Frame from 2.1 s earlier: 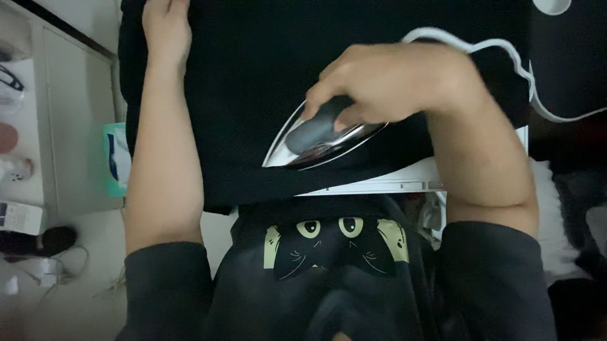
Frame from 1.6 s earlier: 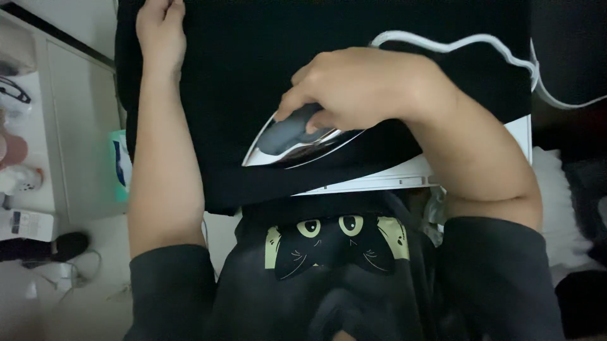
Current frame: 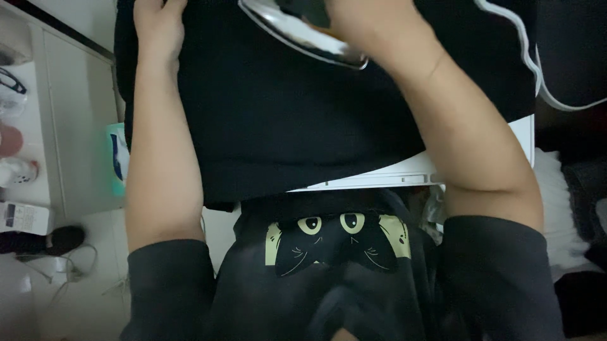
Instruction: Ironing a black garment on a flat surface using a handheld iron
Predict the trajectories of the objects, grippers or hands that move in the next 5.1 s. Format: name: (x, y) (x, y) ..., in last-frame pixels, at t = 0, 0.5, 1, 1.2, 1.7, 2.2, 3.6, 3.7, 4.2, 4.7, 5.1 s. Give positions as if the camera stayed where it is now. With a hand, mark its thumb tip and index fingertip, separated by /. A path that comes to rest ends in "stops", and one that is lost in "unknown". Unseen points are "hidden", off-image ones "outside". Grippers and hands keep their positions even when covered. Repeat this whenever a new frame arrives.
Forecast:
gray and chrome clothes iron: hidden hidden (335, 100) (356, 102) (308, 136) (308, 132) (394, 69) (394, 71) (388, 73) stops
black garment: (303, 81) (303, 81) (303, 81) (303, 81) (303, 81) (303, 81) (303, 81) (303, 81) (303, 81) (281, 69) (276, 73)
left hand: outside/(180, 4) outside (191, 2)/outside (192, 4)/outside (187, 0)/outside (194, 9)/outside (190, 63)/(194, 23) (210, 100)/(209, 59) (189, 160)/(150, 125) (148, 184)/(151, 185) (146, 170)/(151, 151)

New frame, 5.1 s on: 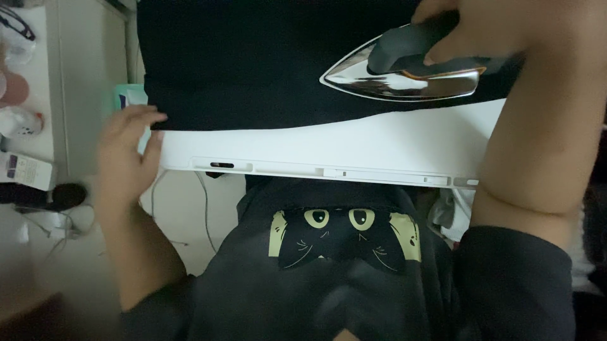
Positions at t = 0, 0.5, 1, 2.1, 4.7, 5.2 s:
gray and chrome clothes iron: (411, 61) (410, 60) (410, 59) (348, 86) hidden hidden
black garment: (303, 45) (300, 44) (300, 45) (279, 52) (328, 21) (332, 27)
left hand: (156, 132)/(162, 114) (158, 139)/(160, 127) (180, 136)/(163, 102) (217, 128)/(196, 88) (226, 102)/(230, 100) (235, 115)/(236, 113)

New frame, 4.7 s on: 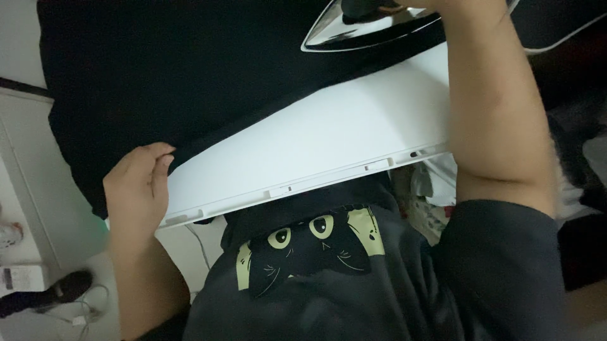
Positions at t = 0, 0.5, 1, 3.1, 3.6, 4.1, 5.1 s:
gray and chrome clothes iron: hidden hidden (337, 60) (363, 15) outside (383, 0) (358, 35)
left hand: (166, 156)/(171, 152) (179, 165)/(178, 162) (203, 174)/(205, 166) (198, 60)/(179, 18) (199, 61)/(173, 17) (200, 62)/(174, 17) (230, 89)/(217, 51)

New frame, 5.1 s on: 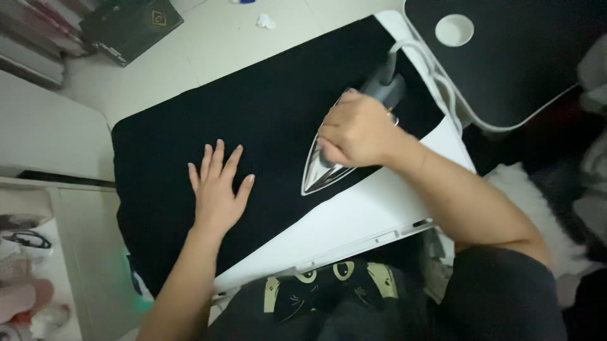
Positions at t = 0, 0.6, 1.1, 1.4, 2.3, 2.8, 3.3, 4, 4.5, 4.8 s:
gray and chrome clothes iron: (348, 136) (344, 134) (340, 129) (341, 132) (340, 135) (343, 143) (352, 159) (361, 140) (372, 125) (372, 125)
left hand: (249, 176)/(239, 147) (241, 171)/(229, 141) (265, 181)/(260, 148) (258, 181)/(251, 150) (230, 269)/(248, 241) (251, 286)/(256, 253) (256, 302)/(253, 258) (258, 207)/(254, 175) stops
right hand: (315, 142)/(332, 142) (324, 150)/(330, 144) (313, 139)/(328, 138) (311, 141)/(328, 140) (306, 127)/(325, 132) (309, 137)/(327, 141) (324, 145)/(345, 154) (331, 128)/(345, 133) (346, 104)/(357, 111) (346, 105)/(356, 114)

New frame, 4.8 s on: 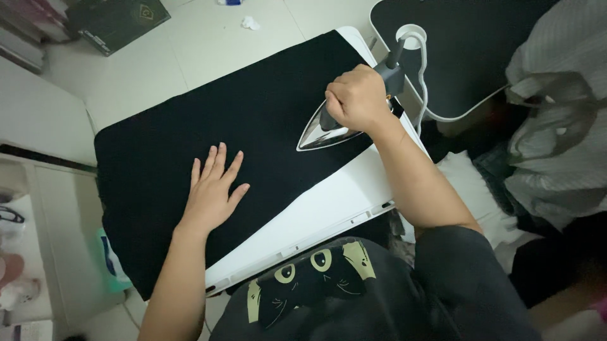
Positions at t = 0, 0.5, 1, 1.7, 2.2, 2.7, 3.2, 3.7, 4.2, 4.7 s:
gray and chrome clothes iron: (348, 112) (321, 125) (336, 105) (356, 93) (341, 100) (353, 85) (322, 102) (332, 99) (311, 117) (304, 127)
right hand: (326, 93)/(335, 102) (295, 115)/(310, 120) (313, 78)/(325, 91) (344, 63)/(348, 78) (328, 69)/(336, 86) (336, 55)/(344, 59) (297, 98)/(307, 81) (308, 93)/(321, 77) (287, 128)/(294, 109) (280, 142)/(288, 122)

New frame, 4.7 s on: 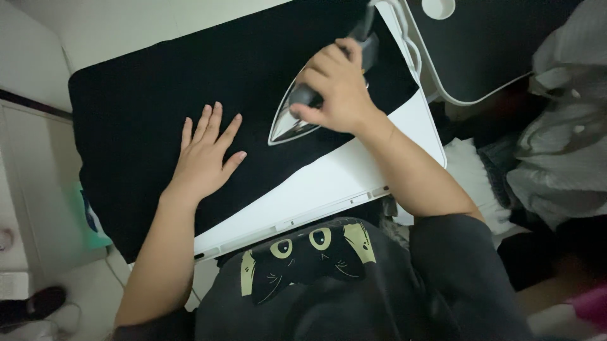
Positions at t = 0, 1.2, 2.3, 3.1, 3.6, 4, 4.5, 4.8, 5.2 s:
gray and chrome clothes iron: (317, 95) (303, 114) (333, 51) (330, 52) (323, 55) (317, 64) (314, 52) (310, 63) (316, 60)
right hand: (290, 109)/(298, 87) (272, 135)/(287, 108) (336, 38)/(325, 11) (347, 39)/(323, 10) (337, 41)/(312, 16) (323, 46)/(307, 25) (317, 43)/(303, 18) (308, 57)/(300, 25) (307, 61)/(306, 19)

